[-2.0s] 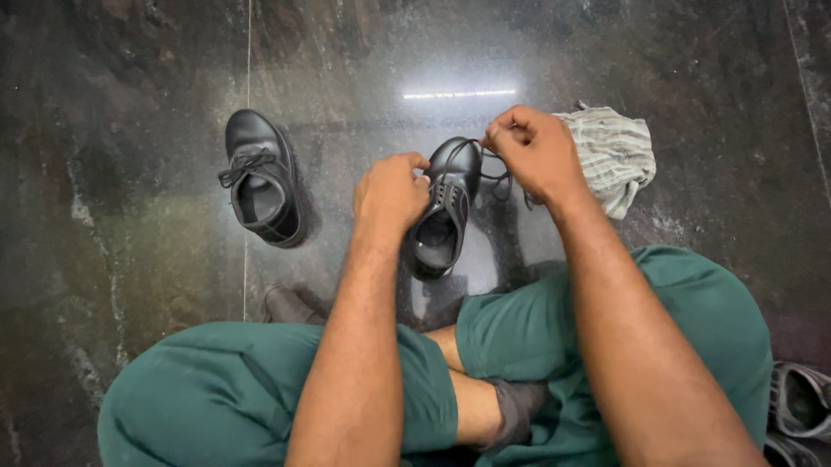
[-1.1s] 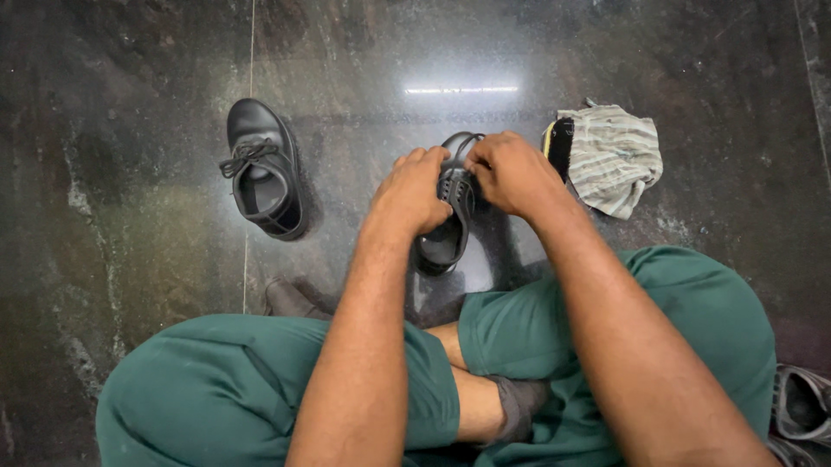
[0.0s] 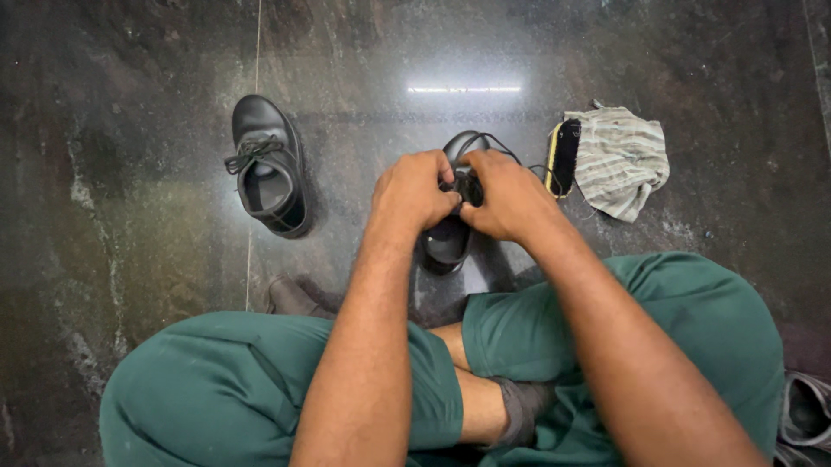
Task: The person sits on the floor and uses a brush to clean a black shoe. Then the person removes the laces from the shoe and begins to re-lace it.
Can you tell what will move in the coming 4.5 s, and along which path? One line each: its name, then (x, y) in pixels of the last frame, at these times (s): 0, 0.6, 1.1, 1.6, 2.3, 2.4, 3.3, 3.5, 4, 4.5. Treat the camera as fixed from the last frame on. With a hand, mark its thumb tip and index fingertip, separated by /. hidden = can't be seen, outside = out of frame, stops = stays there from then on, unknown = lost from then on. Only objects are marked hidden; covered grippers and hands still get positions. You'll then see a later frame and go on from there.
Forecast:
black leather shoe: (457, 208) (470, 206) (477, 207) (460, 207) (461, 198) (464, 201) (459, 195) (454, 194) (449, 198) (449, 201)
black shoelace: (467, 161) (468, 166) (473, 165) (461, 170) (500, 161) (517, 165) (457, 176) (455, 176) (445, 175) (470, 174)
left hand: (455, 201)/(443, 181) (456, 186)/(452, 185) (465, 181)/(462, 180) (456, 182)/(450, 178) (458, 196)/(454, 156) (470, 189)/(471, 164) (438, 179)/(446, 161) (436, 177)/(442, 163) (432, 176)/(439, 164) (458, 148)/(455, 145)
right hand: (464, 206)/(466, 162) (488, 186)/(482, 161) (482, 186)/(479, 165) (469, 181)/(463, 167) (632, 68)/(609, 84) (731, 74)/(693, 76) (472, 174)/(468, 157) (467, 174)/(466, 168) (449, 180)/(456, 171) (490, 131)/(489, 129)

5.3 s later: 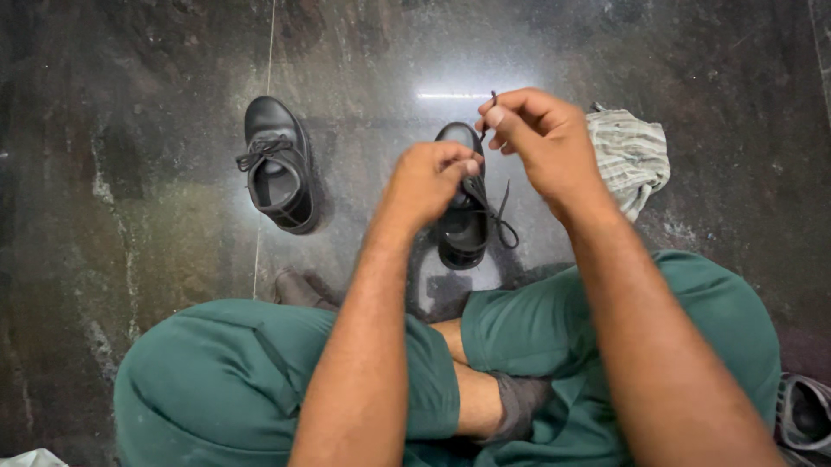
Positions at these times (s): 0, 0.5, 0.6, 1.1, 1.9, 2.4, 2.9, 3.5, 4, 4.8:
black shoelace: (478, 188) (461, 182) (461, 182) (462, 185) (463, 222) (466, 265) (461, 289) (479, 249) (510, 191) (494, 192)
left hand: (472, 169)/(473, 163) (462, 128)/(468, 131) (460, 127)/(464, 128) (447, 108)/(454, 109) (438, 78)/(447, 67) (446, 51)/(456, 44) (457, 60)/(449, 38) (471, 70)/(465, 53) (446, 77)/(447, 71) (474, 98)/(475, 109)
right hand: (493, 116)/(486, 113) (483, 208)/(490, 199) (483, 205)/(490, 198) (513, 140)/(492, 125) (511, 84)/(497, 87) (517, 37)/(502, 43) (516, 12)/(507, 11) (554, 17)/(541, 20) (686, 19)/(680, 21) (522, 140)/(512, 147)

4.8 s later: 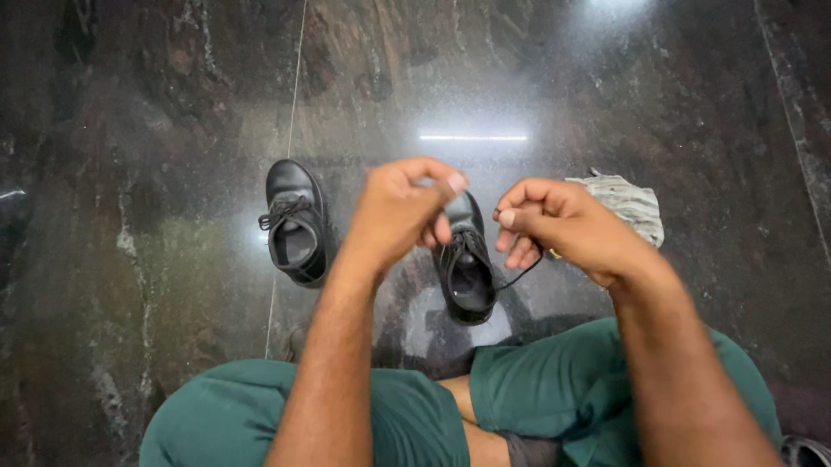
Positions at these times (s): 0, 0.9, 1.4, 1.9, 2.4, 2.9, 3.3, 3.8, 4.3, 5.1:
black shoelace: (480, 266) (489, 272) (485, 266) (471, 244) (468, 251) (464, 238) (456, 238) (455, 239) (459, 238) (464, 225)
left hand: (459, 182)/(461, 189) (461, 220)/(473, 210) (456, 239)/(450, 233) (461, 251)/(452, 243) (452, 241)/(448, 235) (450, 245)/(451, 235) (440, 245)/(445, 238) (441, 246)/(447, 240) (451, 236)/(449, 237) (463, 205)/(463, 196)
right hand: (505, 218)/(497, 223) (521, 193)/(518, 196) (483, 229)/(482, 217) (481, 249)/(488, 245) (476, 259)/(477, 256) (471, 234)/(473, 231) (466, 236)/(474, 236) (466, 236)/(474, 238) (467, 238)/(471, 236) (488, 181)/(479, 180)

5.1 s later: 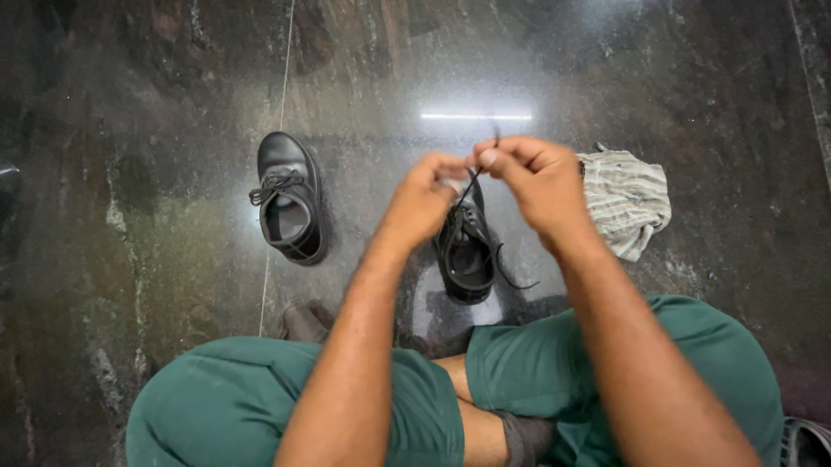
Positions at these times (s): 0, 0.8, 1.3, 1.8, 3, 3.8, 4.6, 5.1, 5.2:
black shoelace: (464, 202) (473, 218) (469, 216) (467, 215) (468, 217) (474, 209) (466, 201) (457, 200) (457, 200)
left hand: (462, 181)/(463, 171) (448, 191)/(431, 192) (470, 197)/(470, 185) (462, 195)/(458, 192) (464, 227)/(451, 199) (469, 215)/(463, 208) (441, 201)/(450, 177) (454, 178)/(455, 172) (452, 170)/(453, 165)
right hand: (490, 155)/(480, 153) (493, 182)/(489, 194) (471, 180)/(466, 179) (473, 209)/(476, 207) (475, 230)/(478, 212) (480, 218)/(481, 213) (471, 177)/(470, 172) (471, 192)/(466, 176) (464, 205)/(463, 192)

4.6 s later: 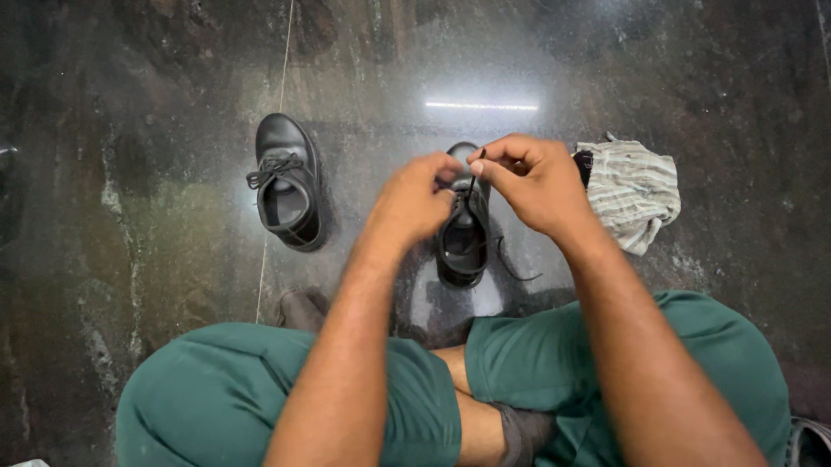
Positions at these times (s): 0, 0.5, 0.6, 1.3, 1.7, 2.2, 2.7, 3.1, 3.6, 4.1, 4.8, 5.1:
black shoelace: (473, 192) (463, 191) (464, 191) (466, 196) (466, 196) (470, 201) (455, 197) stops
left hand: (447, 192)/(457, 167) (461, 168)/(462, 162) (459, 160)/(461, 155) (424, 190)/(441, 183) (446, 228)/(436, 198) (447, 213)/(444, 199) (446, 205)/(439, 203) (444, 203)/(439, 201) (442, 202)/(439, 200) (444, 202)/(441, 202) (447, 202)/(444, 199) (447, 189)/(443, 199)
right hand: (478, 168)/(477, 162) (478, 183)/(474, 167) (470, 197)/(470, 183) (469, 170)/(466, 167) (474, 167)/(467, 173) (477, 190)/(480, 183) (463, 207)/(468, 201) (465, 210)/(465, 200) (464, 211)/(460, 197) (458, 208)/(466, 205) stops

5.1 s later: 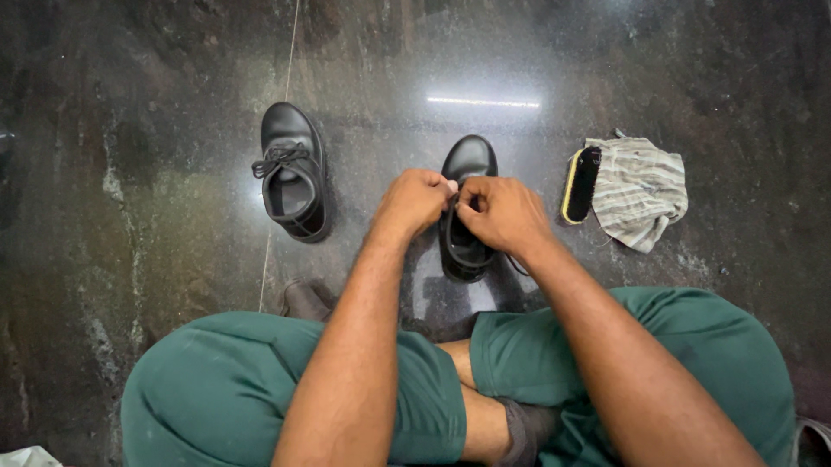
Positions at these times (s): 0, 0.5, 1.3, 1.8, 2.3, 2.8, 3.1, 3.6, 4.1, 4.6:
black shoelace: (456, 193) (459, 185) (468, 165) (457, 189) (458, 200) (472, 202) (473, 202) (477, 208) (479, 205) (481, 202)
left hand: (452, 189)/(448, 198) (449, 165)/(453, 169) (458, 133)/(466, 138) (446, 115)/(456, 112) (393, 143)/(380, 116) (448, 207)/(447, 201) (440, 208)/(438, 205) (436, 206)/(435, 202) (435, 205)/(433, 203) (448, 200)/(458, 172)
right hand: (460, 208)/(468, 203) (464, 189)/(467, 179) (489, 155)/(488, 144) (483, 197)/(483, 185) (486, 243)/(506, 236) (498, 229)/(509, 229) (516, 230)/(537, 233) (538, 231)/(561, 234) (538, 231)/(561, 237) (529, 207)/(530, 216)

